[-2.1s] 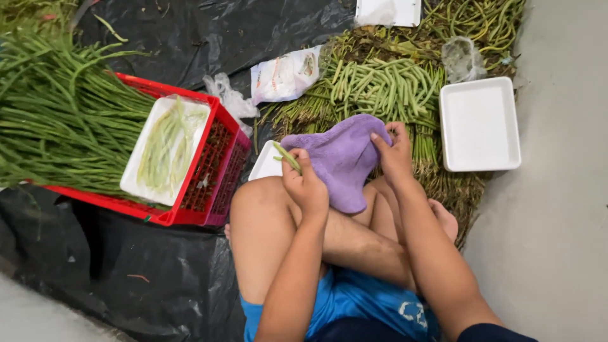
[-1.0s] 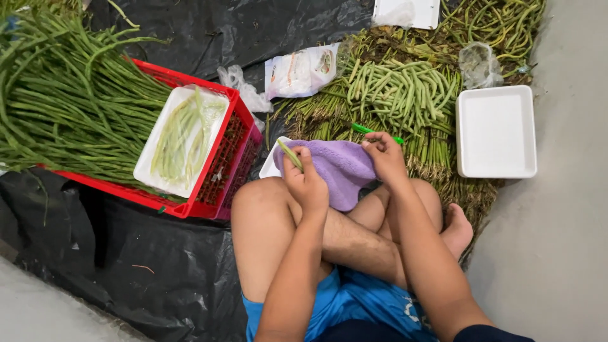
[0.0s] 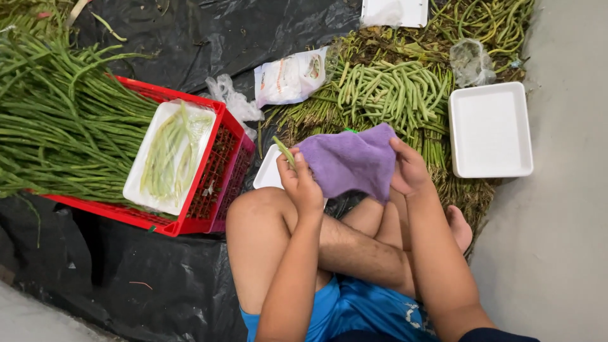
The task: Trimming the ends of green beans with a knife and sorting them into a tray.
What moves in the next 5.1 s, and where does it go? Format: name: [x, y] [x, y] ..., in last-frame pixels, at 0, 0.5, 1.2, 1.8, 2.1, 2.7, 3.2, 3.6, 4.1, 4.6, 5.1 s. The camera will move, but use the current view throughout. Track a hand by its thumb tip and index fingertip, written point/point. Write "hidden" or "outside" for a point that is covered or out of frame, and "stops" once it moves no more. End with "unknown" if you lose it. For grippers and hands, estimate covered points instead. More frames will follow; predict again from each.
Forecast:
purple cloth: [350, 161] [341, 171] [346, 144] [331, 155] [339, 153] [336, 154] [347, 150] [335, 153] [350, 148] [334, 148] [334, 151]
single green bean: [285, 152] [334, 146] [346, 152] [340, 131] [357, 137] [353, 131] [363, 140] [348, 132] [367, 141] [349, 130] [348, 135]
left hand: [298, 156]/[298, 151] [331, 163]/[332, 147] [345, 161]/[338, 158] [336, 167]/[341, 166] [348, 168]/[350, 170] [345, 165]/[350, 170] [350, 169]/[352, 171] [342, 166]/[346, 168] [353, 171]/[355, 174] [341, 164]/[345, 165] [345, 170]/[349, 170]
right hand: [393, 143]/[378, 130] [344, 172]/[334, 158] [359, 136]/[360, 129] [338, 158]/[344, 137] [354, 154]/[360, 139] [347, 153]/[352, 146] [370, 133]/[375, 125] [347, 151]/[350, 137] [378, 135]/[382, 123] [350, 146]/[352, 133] [352, 147]/[353, 131]

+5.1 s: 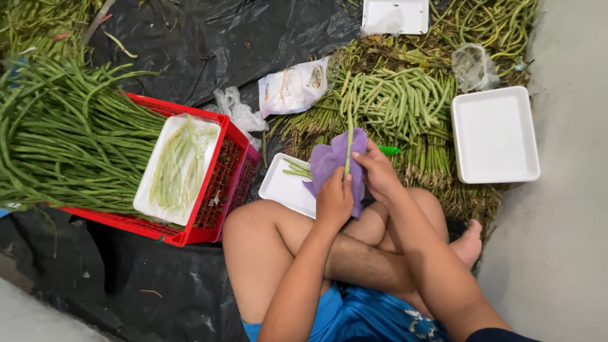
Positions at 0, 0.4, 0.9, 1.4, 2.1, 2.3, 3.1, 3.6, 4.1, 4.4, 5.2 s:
purple cloth: [336, 158] [345, 155] [353, 158] [354, 162] [344, 166] [347, 163] [346, 162] [346, 162] [338, 162] [354, 163] [355, 164]
single green bean: [350, 143] [360, 146] [373, 150] [373, 148] [367, 148] [366, 145] [365, 139] [362, 134] [352, 135] [373, 157] [376, 162]
left hand: [347, 178]/[351, 177] [350, 177]/[357, 174] [362, 180]/[365, 181] [361, 182]/[365, 182] [357, 186]/[359, 188] [351, 182]/[354, 181] [350, 182]/[358, 181] [349, 183]/[355, 182] [344, 181]/[350, 177] [361, 188]/[366, 187] [362, 184]/[368, 182]
right hand: [355, 154]/[356, 138] [371, 146]/[371, 131] [383, 147]/[385, 137] [373, 150]/[380, 141] [359, 160]/[363, 150] [358, 163]/[364, 153] [362, 165]/[361, 162] [358, 165]/[363, 157] [349, 167]/[356, 163] [372, 153]/[384, 156] [382, 152]/[377, 155]

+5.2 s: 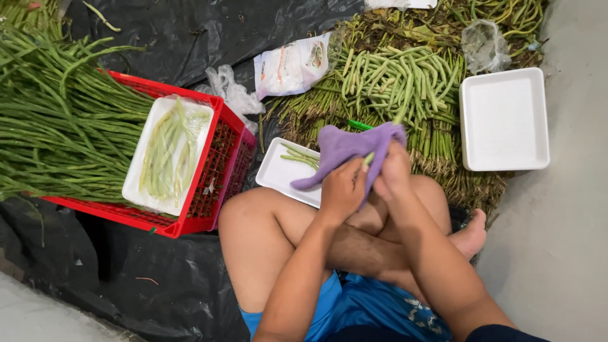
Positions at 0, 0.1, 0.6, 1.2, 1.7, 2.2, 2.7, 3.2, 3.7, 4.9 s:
purple cloth: [355, 148] [361, 146] [364, 147] [371, 144] [365, 145] [364, 144] [358, 145] [358, 145] [351, 142] [347, 140]
single green bean: [378, 147] [382, 156] [367, 158] [372, 155] [372, 155] [371, 154] [359, 156] [360, 155] [364, 119] [354, 114]
left hand: [363, 170]/[369, 168] [368, 175]/[372, 173] [360, 168]/[364, 170] [360, 170]/[364, 172] [361, 169]/[364, 172] [359, 168]/[363, 171] [355, 168]/[359, 167] [355, 168]/[358, 169] [351, 169]/[355, 168] [345, 170]/[351, 162]
right hand: [384, 136]/[378, 140] [406, 130]/[397, 128] [387, 133]/[382, 130] [394, 131]/[390, 127] [396, 128]/[393, 132] [394, 127]/[391, 134] [371, 137]/[367, 139] [374, 134]/[373, 142] [359, 144]/[353, 139] [349, 147]/[343, 144]

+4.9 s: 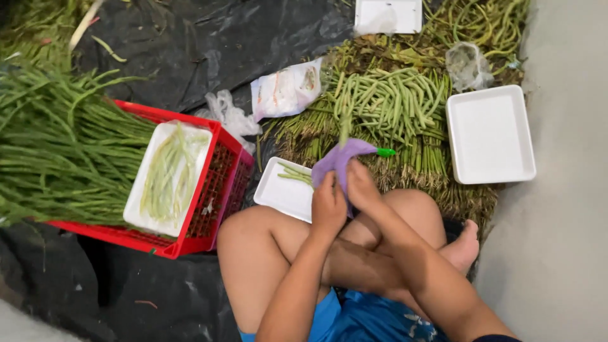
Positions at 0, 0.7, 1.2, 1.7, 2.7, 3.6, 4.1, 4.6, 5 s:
single green bean: [344, 135] [349, 139] [330, 141] [356, 159] [343, 142] [338, 141] [364, 163] [338, 140] [357, 155]
left hand: [338, 188]/[343, 180] [343, 192]/[350, 188] [340, 190]/[344, 187] [348, 195]/[351, 198] [338, 188]/[347, 185] [341, 189]/[342, 193] [356, 191]/[353, 198] [336, 184]/[344, 183] [350, 192]/[353, 192]
right hand: [341, 166]/[336, 163] [354, 166]/[344, 160] [341, 172]/[332, 172] [366, 158]/[358, 154] [349, 162]/[341, 172] [345, 170]/[335, 173] [377, 153]/[369, 150] [346, 167]/[335, 169] [367, 157]/[357, 160]

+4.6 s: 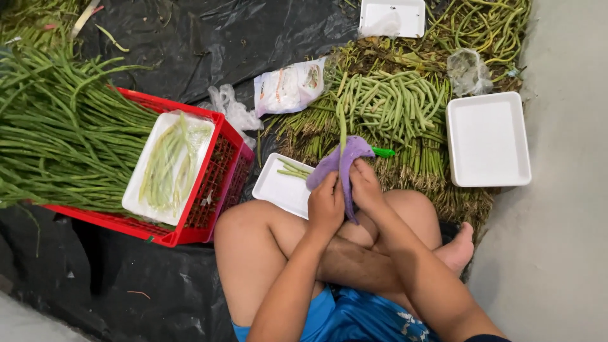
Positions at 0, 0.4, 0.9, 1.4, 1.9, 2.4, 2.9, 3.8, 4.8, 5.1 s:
purple cloth: [342, 161] [350, 161] [341, 162] [344, 165] [358, 162] [353, 163] [345, 165] stops
single green bean: [343, 138] [361, 154] [344, 144] [355, 137] [372, 160] [370, 154] [356, 138] [354, 137] [358, 143] [352, 136]
left hand: [339, 182]/[347, 181] [353, 190]/[356, 191] [340, 183]/[346, 180] [349, 185]/[352, 189] [359, 191]/[362, 192] [357, 192]/[361, 192] [349, 188]/[351, 189] [347, 185]/[350, 186] [344, 186]/[342, 189] [347, 186]/[344, 190]
right hand: [349, 166]/[337, 168] [371, 156]/[361, 159] [353, 161]/[343, 168] [354, 168]/[349, 162] [380, 152]/[373, 150] [375, 157]/[369, 159] [358, 162]/[352, 167] [355, 163]/[348, 164] [345, 167]/[340, 170] [348, 158]/[345, 163]

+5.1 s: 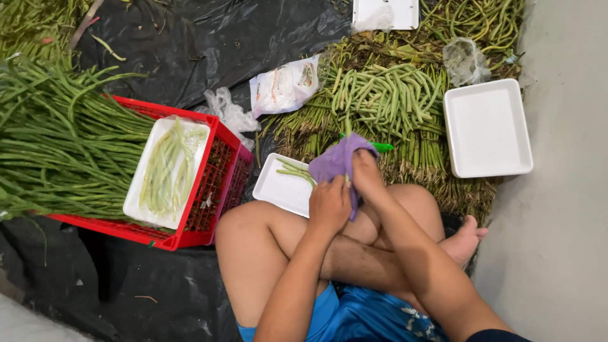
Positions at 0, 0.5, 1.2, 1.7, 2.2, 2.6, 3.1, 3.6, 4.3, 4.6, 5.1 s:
purple cloth: [340, 160] [340, 159] [341, 160] [359, 154] [350, 152] [334, 159] [336, 167] [334, 169] [342, 164] stops
single green bean: [349, 133] [344, 138] [360, 132] [368, 169] [299, 141] [322, 137] [295, 166] [282, 163] [295, 160] stops
left hand: [344, 183]/[342, 188] [343, 185]/[339, 189] [353, 182]/[348, 191] [358, 191]/[350, 200] [322, 171]/[326, 182] [337, 182]/[335, 181] [305, 168]/[303, 158] [276, 162]/[276, 156] [283, 162]/[280, 159] stops
right hand: [345, 155]/[343, 160] [348, 158]/[347, 168] [359, 151]/[352, 160] [389, 125]/[378, 129] [358, 139]/[351, 138] [335, 165]/[326, 155] [334, 181]/[328, 178] [335, 180]/[334, 178] [353, 165]/[347, 157] stops

